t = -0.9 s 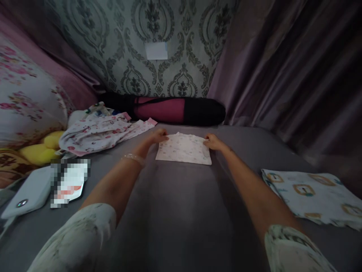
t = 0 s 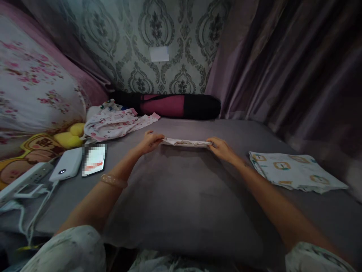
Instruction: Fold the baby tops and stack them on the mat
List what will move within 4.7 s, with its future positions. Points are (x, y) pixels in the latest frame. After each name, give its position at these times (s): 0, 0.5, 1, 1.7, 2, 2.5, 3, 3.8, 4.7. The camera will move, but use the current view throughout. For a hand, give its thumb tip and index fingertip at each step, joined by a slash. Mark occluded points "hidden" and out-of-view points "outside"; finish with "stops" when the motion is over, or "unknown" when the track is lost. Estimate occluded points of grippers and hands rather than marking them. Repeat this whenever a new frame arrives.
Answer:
white baby top with tiny print: (186, 143) (183, 152) stops
left hand: (161, 140)/(166, 140) (154, 159)/(166, 156) (181, 150)/(181, 144) (183, 151)/(181, 145) (182, 147)/(182, 142) (180, 147)/(179, 142) (176, 146)/(174, 141) (164, 145)/(164, 141) (164, 147)/(165, 143)
right hand: (209, 145)/(204, 144) (212, 163)/(201, 160) (190, 150)/(188, 142) (186, 151)/(185, 144) (185, 149)/(184, 142) (187, 148)/(186, 142) (191, 148)/(190, 142) (197, 147)/(199, 142) (184, 146)/(186, 140)

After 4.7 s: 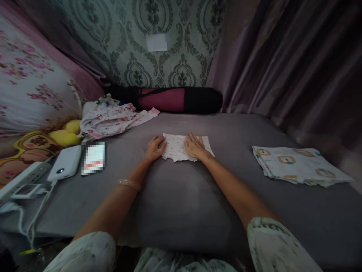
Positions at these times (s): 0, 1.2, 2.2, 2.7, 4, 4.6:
left hand: (165, 143)/(166, 139) (158, 139)/(162, 136) (157, 136)/(161, 136) (157, 136)/(161, 137) (168, 145)/(168, 138) (168, 145)/(168, 138)
right hand: (185, 142)/(187, 136) (172, 144)/(175, 138) (160, 140)/(162, 135) (160, 139)/(161, 134) (181, 144)/(182, 138) (190, 143)/(192, 137)

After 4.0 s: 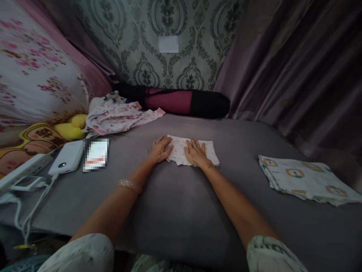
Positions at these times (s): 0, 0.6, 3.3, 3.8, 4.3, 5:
white baby top with tiny print: (188, 151) (188, 151) (299, 165) (332, 174) (355, 184) (270, 160)
left hand: (172, 147)/(173, 140) (172, 147)/(173, 140) (252, 146)/(248, 148) unknown
right hand: (185, 147)/(187, 141) (195, 146)/(197, 140) (309, 157)/(308, 158) (361, 166)/outside outside (325, 167)/(320, 165)

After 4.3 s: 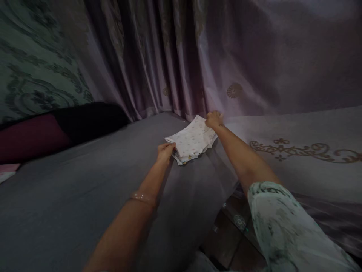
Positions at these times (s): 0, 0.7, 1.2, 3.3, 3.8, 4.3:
white baby top with tiny print: (191, 140) (148, 164) stops
pink heart-print long-sleeve baby top: (7, 172) (7, 172) (7, 172) (7, 172) outside outside
left hand: (176, 142)/(176, 147) (181, 149)/(180, 144) (183, 153)/(182, 146) outside/(11, 236) unknown
right hand: (208, 119)/(208, 117) (195, 128)/(195, 127) (194, 131)/(194, 130) unknown

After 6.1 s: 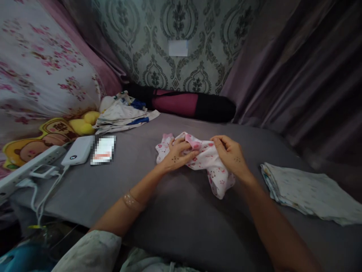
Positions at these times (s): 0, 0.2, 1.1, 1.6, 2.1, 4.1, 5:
pink heart-print long-sleeve baby top: (201, 157) (202, 160) (204, 168) (207, 162) (192, 167) (213, 116) (205, 115)
left hand: (198, 152)/(196, 153) (199, 152)/(196, 158) (191, 160)/(191, 153) (178, 143)/(178, 142) (168, 139)/(167, 142) (184, 74)/(177, 73) (177, 71)/(177, 78)
right hand: (214, 138)/(210, 141) (213, 149)/(210, 147) (212, 157)/(208, 155) (222, 152)/(218, 149) (217, 157)/(214, 152) (253, 79)/(250, 85) (248, 80)/(244, 86)

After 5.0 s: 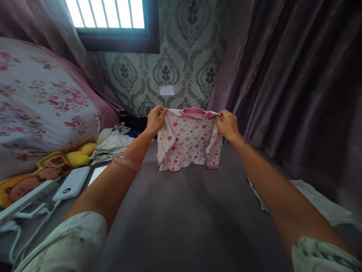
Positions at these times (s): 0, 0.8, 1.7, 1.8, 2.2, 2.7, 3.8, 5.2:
pink heart-print long-sleeve baby top: (188, 139) (187, 162) (182, 196) (181, 196) (181, 187) (181, 179) (181, 180) (178, 174)
left hand: (166, 110)/(166, 114) (144, 106)/(143, 105) (166, 154)/(166, 156) (167, 154)/(166, 156) (168, 151)/(166, 153) (169, 148)/(168, 149) (177, 149)/(175, 149) (201, 159)/(202, 155)
right hand: (216, 113)/(215, 117) (235, 117)/(236, 120) (201, 157)/(204, 160) (201, 158)/(203, 160) (199, 156)/(202, 158) (197, 151)/(200, 153) (192, 150)/(192, 150) (227, 174)/(227, 173)

